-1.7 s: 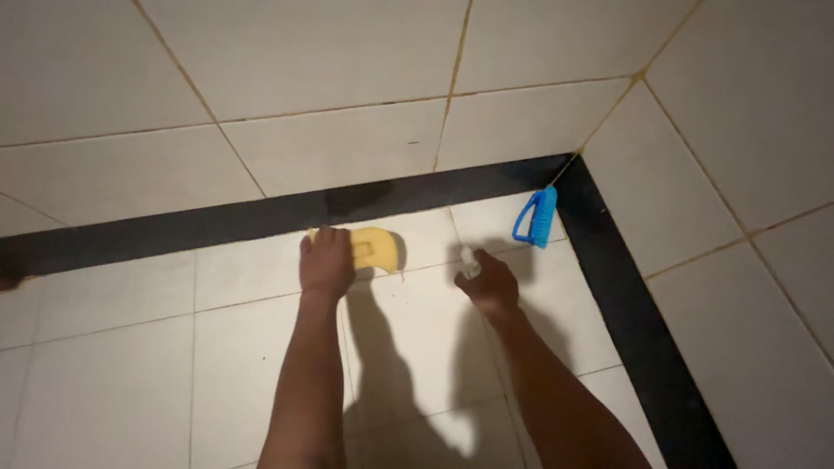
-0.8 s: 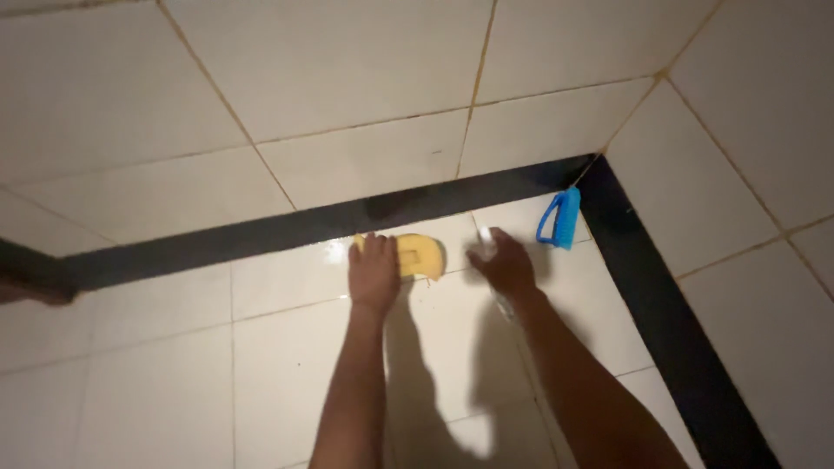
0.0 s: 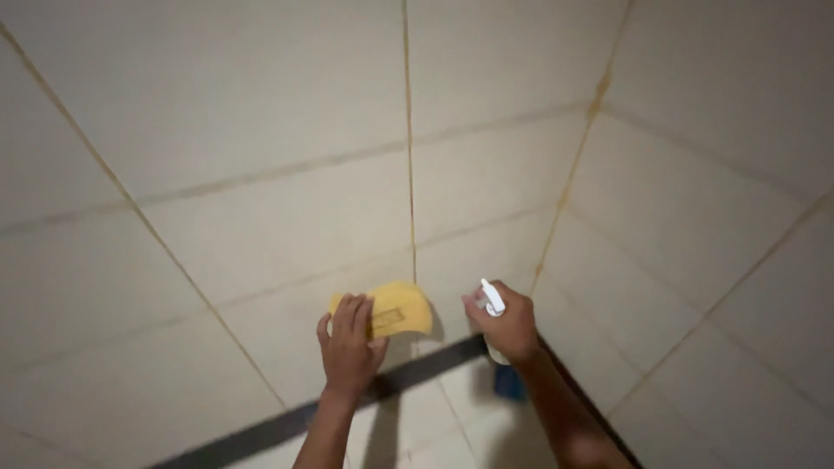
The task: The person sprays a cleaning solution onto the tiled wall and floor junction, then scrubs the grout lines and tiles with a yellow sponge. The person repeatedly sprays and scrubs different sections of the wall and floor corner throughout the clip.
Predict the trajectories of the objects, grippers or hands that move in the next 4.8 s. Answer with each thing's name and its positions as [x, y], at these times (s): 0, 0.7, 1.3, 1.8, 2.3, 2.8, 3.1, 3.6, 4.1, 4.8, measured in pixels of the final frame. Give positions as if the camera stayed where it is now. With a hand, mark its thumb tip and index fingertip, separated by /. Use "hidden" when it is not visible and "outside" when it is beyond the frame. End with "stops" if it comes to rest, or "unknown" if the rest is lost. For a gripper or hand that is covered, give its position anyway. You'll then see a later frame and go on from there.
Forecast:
yellow sponge: [383, 310] [452, 251] [459, 267] [430, 300] [409, 342] [393, 415] [387, 409] [387, 409] [316, 434] [287, 444]
clear spray bottle with white nozzle: [495, 320] [570, 240] [569, 262] [508, 305] [486, 351] [472, 409] [502, 388] [490, 400] [447, 431] [371, 431]
left hand: [378, 338]/[368, 300] [435, 270]/[444, 229] [443, 272]/[450, 246] [418, 315]/[424, 282] [414, 365]/[399, 326] [384, 434]/[384, 397] [388, 431]/[379, 392] [380, 431]/[380, 390] [301, 445]/[304, 416] [274, 454]/[276, 427]
right hand: [466, 302]/[476, 299] [537, 210]/[554, 216] [538, 242]/[551, 234] [486, 284]/[498, 288] [466, 340]/[476, 335] [455, 411]/[468, 396] [474, 376]/[490, 365] [460, 392]/[469, 375] [409, 426]/[417, 410] [337, 435]/[341, 415]

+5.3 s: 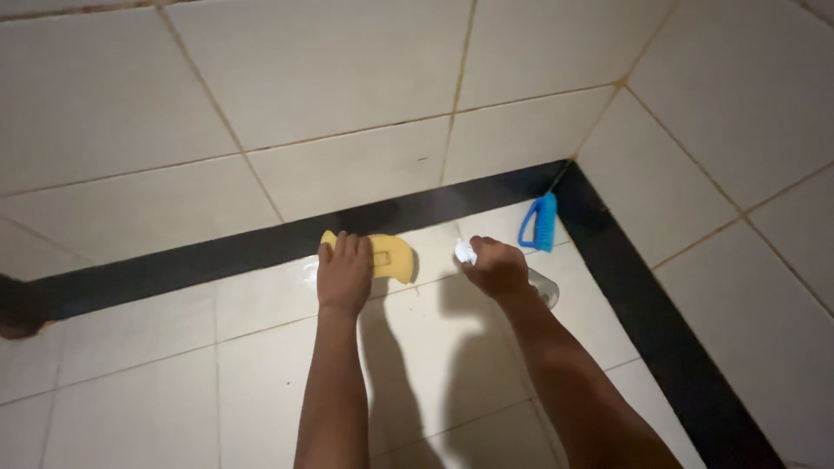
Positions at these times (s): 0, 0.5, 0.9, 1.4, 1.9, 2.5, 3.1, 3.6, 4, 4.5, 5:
yellow sponge: [373, 257] [445, 249] [460, 247] [473, 249] [470, 250] [365, 257] [304, 263] [267, 249] [283, 220] [331, 198] outside
clear spray bottle with white nozzle: [504, 271] [569, 277] [601, 279] [625, 251] [610, 240] [429, 254] [369, 254] [310, 276] [324, 337] stops
left hand: [362, 263]/[362, 240] [432, 256]/[439, 232] [447, 253]/[454, 231] [459, 257]/[468, 232] [457, 259]/[466, 232] [351, 267]/[352, 243] [289, 276]/[288, 248] [255, 266]/[250, 238] [279, 247]/[267, 212] [316, 231]/[307, 163] [334, 98]/[311, 39]
right hand: [463, 255]/[473, 244] [533, 257]/[540, 240] [560, 260]/[573, 244] [580, 235]/[594, 221] [562, 224]/[577, 209] [408, 254]/[416, 235] [360, 253]/[365, 244] [309, 272]/[325, 253] [322, 263]/[325, 220] [352, 233]/[340, 194] outside

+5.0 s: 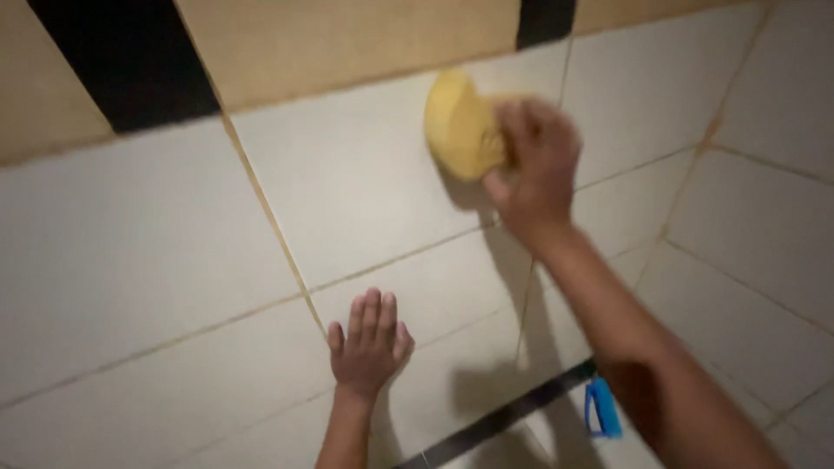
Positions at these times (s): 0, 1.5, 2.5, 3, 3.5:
yellow sponge: [480, 128] [442, 296] [385, 418] [399, 430] [393, 428]
left hand: [400, 322]/[386, 290] [401, 345]/[393, 306] outside outside outside
right hand: [491, 169]/[501, 115] [447, 317]/[438, 291] [399, 431]/[375, 422] [402, 438]/[393, 431] [398, 436]/[384, 428]

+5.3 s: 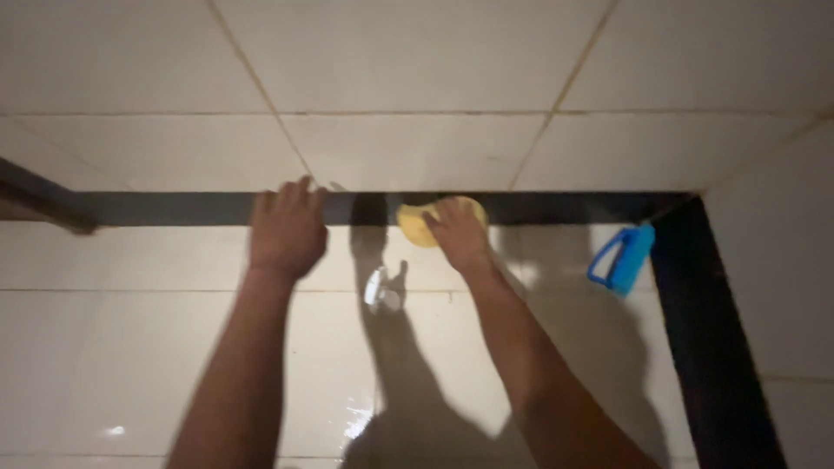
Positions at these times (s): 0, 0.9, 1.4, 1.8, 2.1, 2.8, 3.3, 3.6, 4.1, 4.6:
yellow sponge: [439, 220] [423, 207] [443, 211] [399, 198] [357, 200] [375, 205] [408, 214] [427, 206] [439, 217] [458, 229]
left hand: [315, 230]/[320, 196] [323, 234]/[325, 205] [327, 246]/[335, 212] [316, 242]/[320, 210] [312, 240]/[316, 206] [307, 245]/[309, 212] [309, 243]/[312, 208] [326, 242]/[335, 208] [433, 223]/[430, 181] [435, 240]/[448, 208]
right hand: [446, 234]/[431, 212] [423, 215]/[406, 201] [440, 216]/[429, 202] [408, 203]/[387, 191] [378, 214]/[352, 197] [387, 214]/[363, 197] [413, 220]/[394, 205] [437, 215]/[420, 199] [472, 242]/[460, 213] [471, 250]/[470, 208]

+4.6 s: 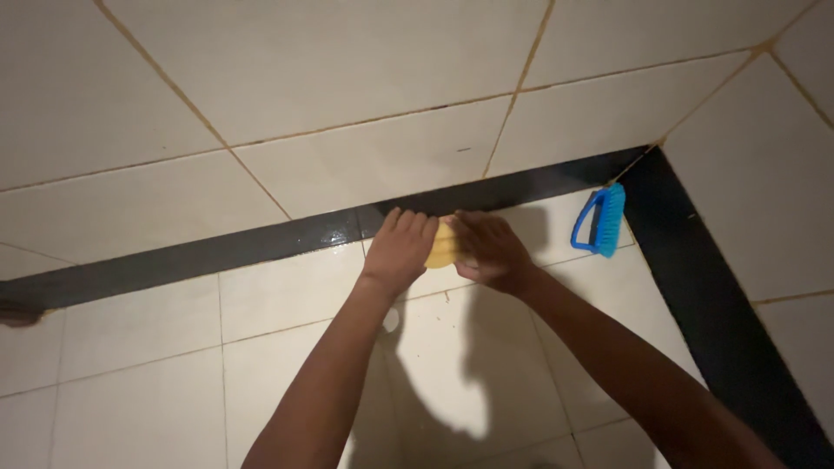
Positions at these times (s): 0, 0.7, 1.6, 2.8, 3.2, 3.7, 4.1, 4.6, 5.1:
yellow sponge: [443, 241] [468, 227] [502, 189] [497, 187] [622, 156] hidden hidden outside [647, 168]
left hand: [422, 257]/[428, 222] [456, 246]/[486, 210] [499, 209]/[519, 191] [500, 211]/[520, 189] [596, 194]/[659, 161] unknown
right hand: [460, 260]/[452, 219] [504, 264]/[507, 218] [629, 289]/[632, 244] [580, 251]/[590, 215] [623, 207]/[668, 149] unknown

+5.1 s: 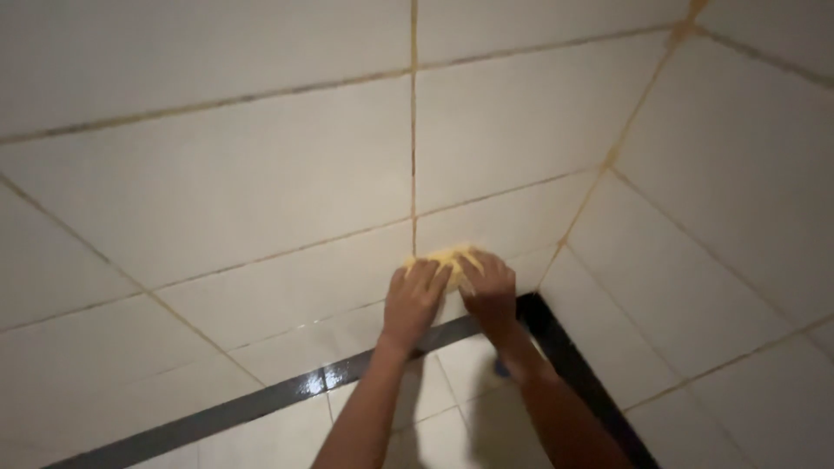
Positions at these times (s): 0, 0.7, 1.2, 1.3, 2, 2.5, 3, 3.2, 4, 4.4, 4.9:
yellow sponge: [447, 264] [424, 333] [431, 343] [429, 341] [426, 341] [432, 338] [481, 342] [488, 340] [550, 304] [621, 244] [667, 90]
left hand: [440, 289]/[447, 267] [415, 369]/[405, 326] [417, 366]/[415, 331] [415, 360]/[415, 330] [411, 356]/[412, 327] [423, 344]/[424, 339] [476, 345]/[474, 328] [477, 343]/[477, 330] [534, 296]/[526, 251] [564, 227]/[560, 187] [541, 245]/[542, 211]
right hand: [464, 277]/[461, 255] [433, 359]/[433, 331] [441, 359]/[435, 330] [438, 359]/[433, 328] [434, 352]/[433, 332] [436, 361]/[433, 324] [490, 361]/[493, 328] [501, 360]/[504, 325] [550, 329]/[556, 297] [624, 264]/[636, 233] [671, 135]/[695, 90]

